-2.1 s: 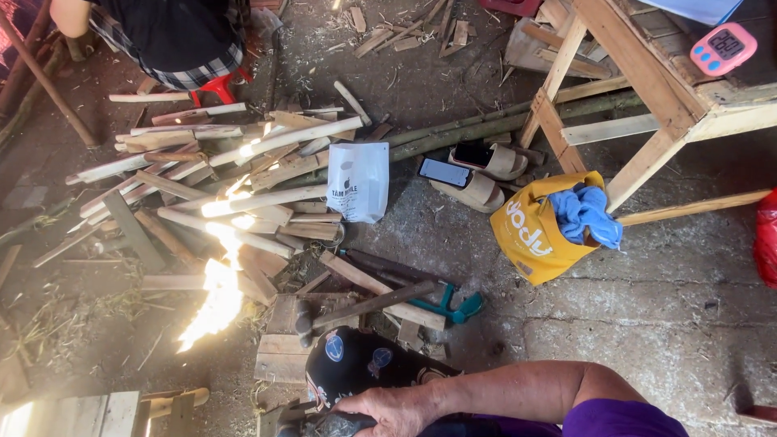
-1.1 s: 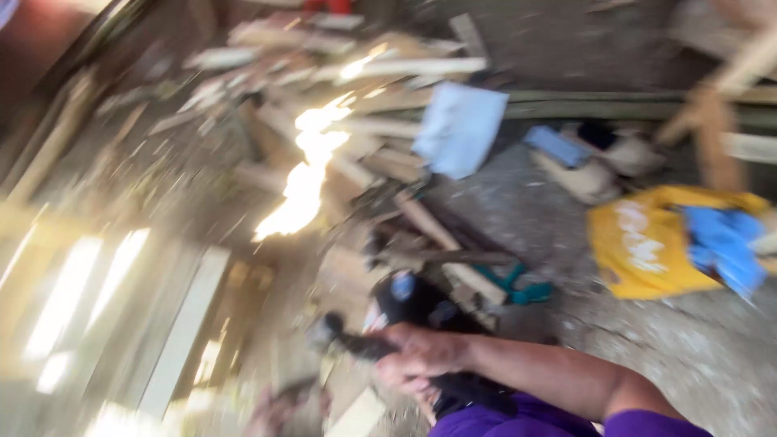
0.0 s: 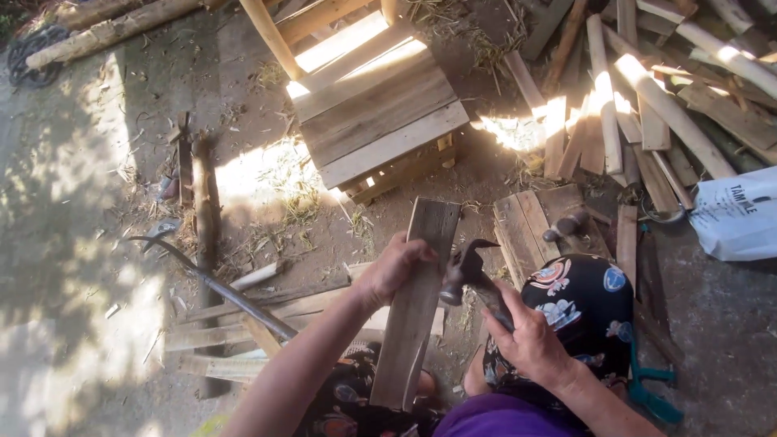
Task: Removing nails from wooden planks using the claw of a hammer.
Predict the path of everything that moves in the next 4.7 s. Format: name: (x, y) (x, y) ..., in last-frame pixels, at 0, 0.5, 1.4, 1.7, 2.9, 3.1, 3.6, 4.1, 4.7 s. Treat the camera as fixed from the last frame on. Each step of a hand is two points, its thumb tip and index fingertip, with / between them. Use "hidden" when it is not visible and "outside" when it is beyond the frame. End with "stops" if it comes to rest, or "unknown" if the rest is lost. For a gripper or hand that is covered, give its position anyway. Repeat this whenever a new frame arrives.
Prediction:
claw hammer with black handle: (495, 303) (484, 316) (450, 299) (422, 298) (437, 311) (444, 307) (449, 306) (458, 310) (455, 301)
long brown plank: (415, 303) (365, 262) (330, 278) (325, 283) (284, 305) stops
short yellowish slat: (263, 336) (263, 336) (263, 336) (263, 336) (256, 349) (245, 388) (266, 396) stops
long-handled curved billhook: (218, 286) (218, 286) (218, 286) (218, 286) (218, 286) (218, 286) (219, 283) (223, 271) (223, 271)
short pale plank: (379, 320) (379, 320) (379, 320) (379, 320) (379, 320) (379, 320) (379, 320) (403, 323) (347, 282)
left hand: (429, 259)/(436, 254) (362, 228)/(370, 216) (260, 265)/(258, 261) (263, 280)/(258, 275) (296, 368)/(269, 372) (297, 378)/(269, 397) (332, 316)/(297, 309) (399, 320)/(401, 306) (343, 283)/(343, 276)
right hand: (485, 323)/(488, 286) (484, 314)/(457, 303) (428, 295)/(424, 277) (394, 296)/(403, 274) (417, 302)/(416, 292) (424, 298)/(424, 286) (430, 299)/(431, 285) (437, 303)/(440, 288) (436, 292)/(436, 279)

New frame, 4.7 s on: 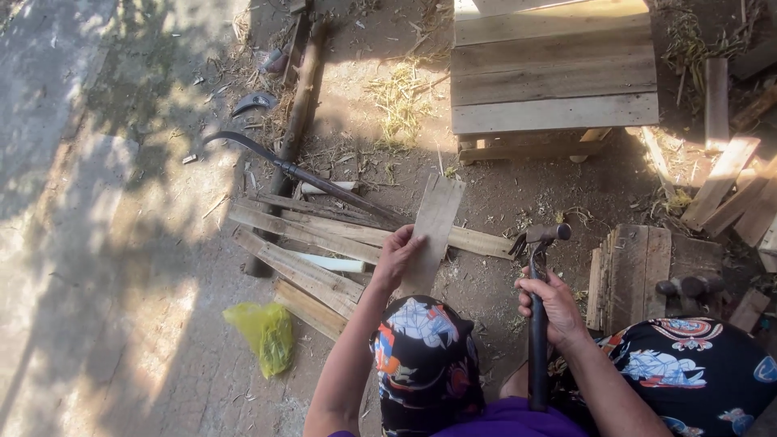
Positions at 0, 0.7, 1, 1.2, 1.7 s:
claw hammer with black handle: (538, 301) (572, 303) (608, 300) (605, 297) (582, 300)
short pale plank: (430, 237) (340, 261) (347, 271) stops
narrow weathered plank: (471, 240) (471, 240) (464, 244) (469, 241) (453, 205)
left hand: (424, 236)/(425, 229) (378, 268)/(346, 251) (449, 252)/(455, 227) (451, 244)/(461, 219) (454, 226)/(448, 232)
right hand: (521, 284)/(525, 270) (556, 280)/(556, 263) (590, 281)/(581, 261) (590, 282)/(582, 264) (565, 284)/(556, 266)

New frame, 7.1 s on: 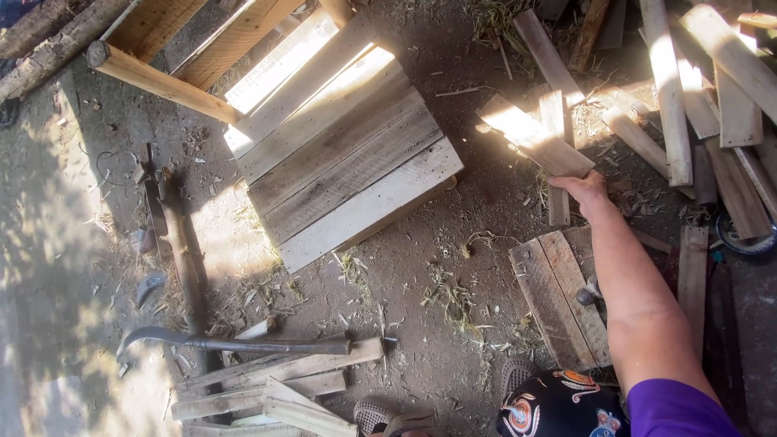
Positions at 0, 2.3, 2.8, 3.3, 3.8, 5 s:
claw hammer with black handle: hidden hidden hidden outside outside (437, 390)
wide tan plank with nails: (537, 140) (516, 161) (511, 173) (524, 177) (393, 433) (336, 396)
right hand: (550, 181)/(571, 174) (531, 196)/(532, 182) (549, 157)/(534, 151) (527, 204)/(523, 205) outside/(399, 402) outside/(449, 412)

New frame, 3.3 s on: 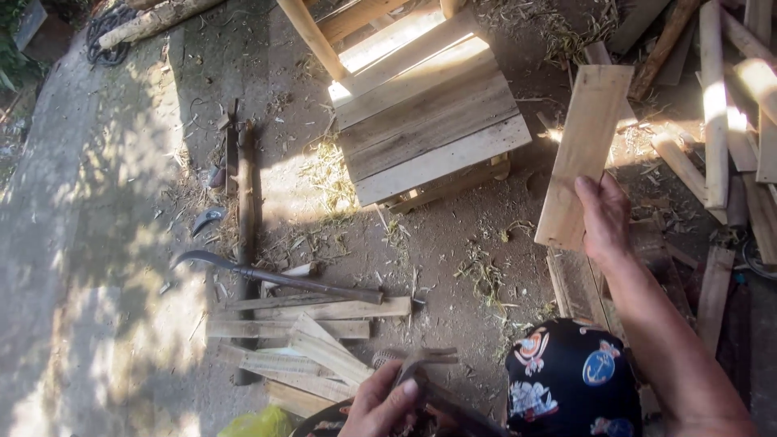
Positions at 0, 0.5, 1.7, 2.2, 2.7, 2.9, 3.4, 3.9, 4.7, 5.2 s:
claw hammer with black handle: (439, 398) (431, 379) (480, 305) (460, 310) (450, 319) (474, 306) (461, 322) (461, 320) (455, 320) (475, 321)
wide tan plank with nails: (584, 158) (435, 332) (385, 301) (398, 309) (395, 304) (408, 322) (419, 374) (413, 376) (405, 388) (415, 394)
left hand: (410, 386)/(428, 371) (390, 360)/(415, 342) (382, 296)/(389, 280) (406, 301)/(406, 290) (404, 300)/(400, 277) (411, 313)/(412, 283) (420, 335)/(429, 331) (412, 338)/(422, 328) (409, 345)/(412, 334) (416, 348)/(415, 327)
right hand: (582, 181)/(577, 183) (458, 353)/(447, 305) (487, 353)/(483, 329) (469, 348)/(469, 319) (472, 363)/(471, 328) (482, 356)/(477, 334) (482, 357)/(477, 335) (478, 355)/(477, 327) (472, 361)/(468, 333) (481, 357)/(481, 328)

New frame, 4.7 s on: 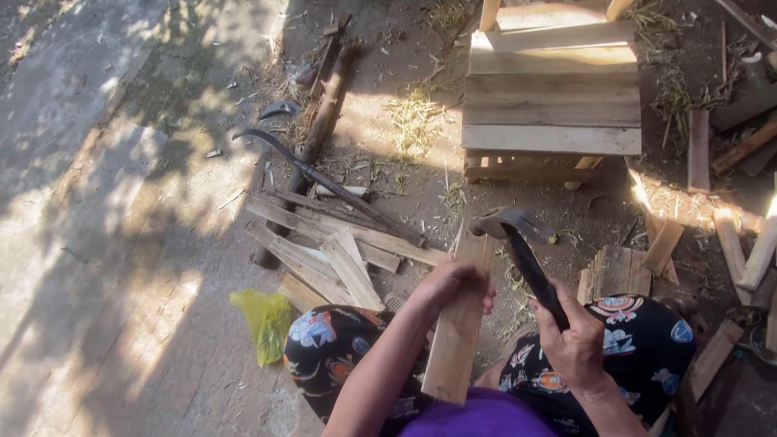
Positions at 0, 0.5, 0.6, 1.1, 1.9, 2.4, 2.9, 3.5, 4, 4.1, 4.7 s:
claw hammer with black handle: (534, 273) (549, 282) (564, 270) (568, 297) (557, 261) (564, 237) (542, 146) (513, 146) (508, 147) (511, 151) (518, 152)
wide tan plank with nails: (459, 316) (463, 326) (461, 299) (443, 270) (448, 294) (458, 269) (456, 193) (460, 171) (461, 168) (464, 169) (463, 177)
left hand: (480, 280)/(482, 274) (483, 286)/(482, 272) (484, 281)/(485, 262) (474, 274)/(459, 215) (484, 302)/(481, 233) (457, 288)/(458, 275) (482, 203)/(455, 169) (465, 192)/(452, 157) (467, 191)/(452, 158) (466, 192)/(452, 158) (457, 202)/(452, 166)
right hand: (535, 312)/(543, 286) (543, 312)/(551, 290) (552, 313)/(555, 291) (540, 329)/(537, 309) (530, 271)/(533, 262) (546, 250)/(543, 249) (540, 185)/(549, 177) (521, 179)/(529, 155) (518, 180)/(525, 156) (518, 180)/(525, 156) (523, 185)/(532, 159)

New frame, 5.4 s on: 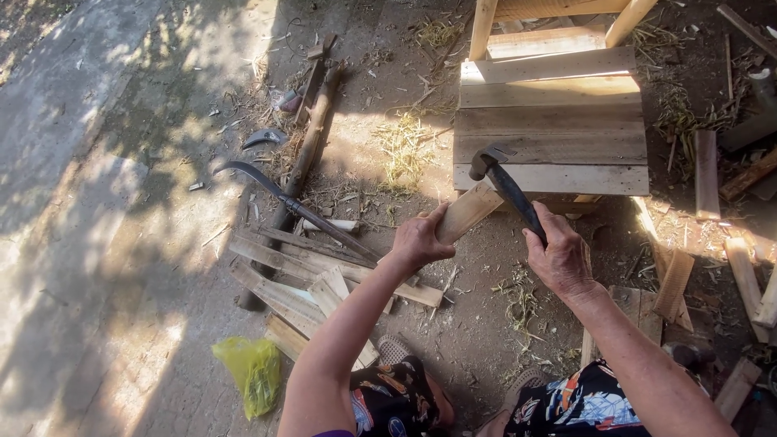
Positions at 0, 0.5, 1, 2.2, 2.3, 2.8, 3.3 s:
claw hammer with black handle: (515, 197) (513, 202) (510, 210) (531, 215) (532, 217) (543, 221) (534, 225)
wide tan plank with nails: (459, 221) (456, 220) (454, 223) (479, 246) (480, 247) (479, 248) (466, 233)
left hand: (453, 249)/(446, 206) (451, 249)/(446, 204) (450, 249)/(444, 204) (486, 240)/(485, 216) (489, 240)/(487, 207) (489, 241)/(488, 203) (478, 233)/(477, 200)
right hand: (524, 232)/(530, 205) (521, 236)/(528, 209) (516, 240)/(522, 213) (532, 213)/(516, 221) (535, 212)/(518, 220) (545, 215)/(529, 222) (535, 222)/(520, 233)

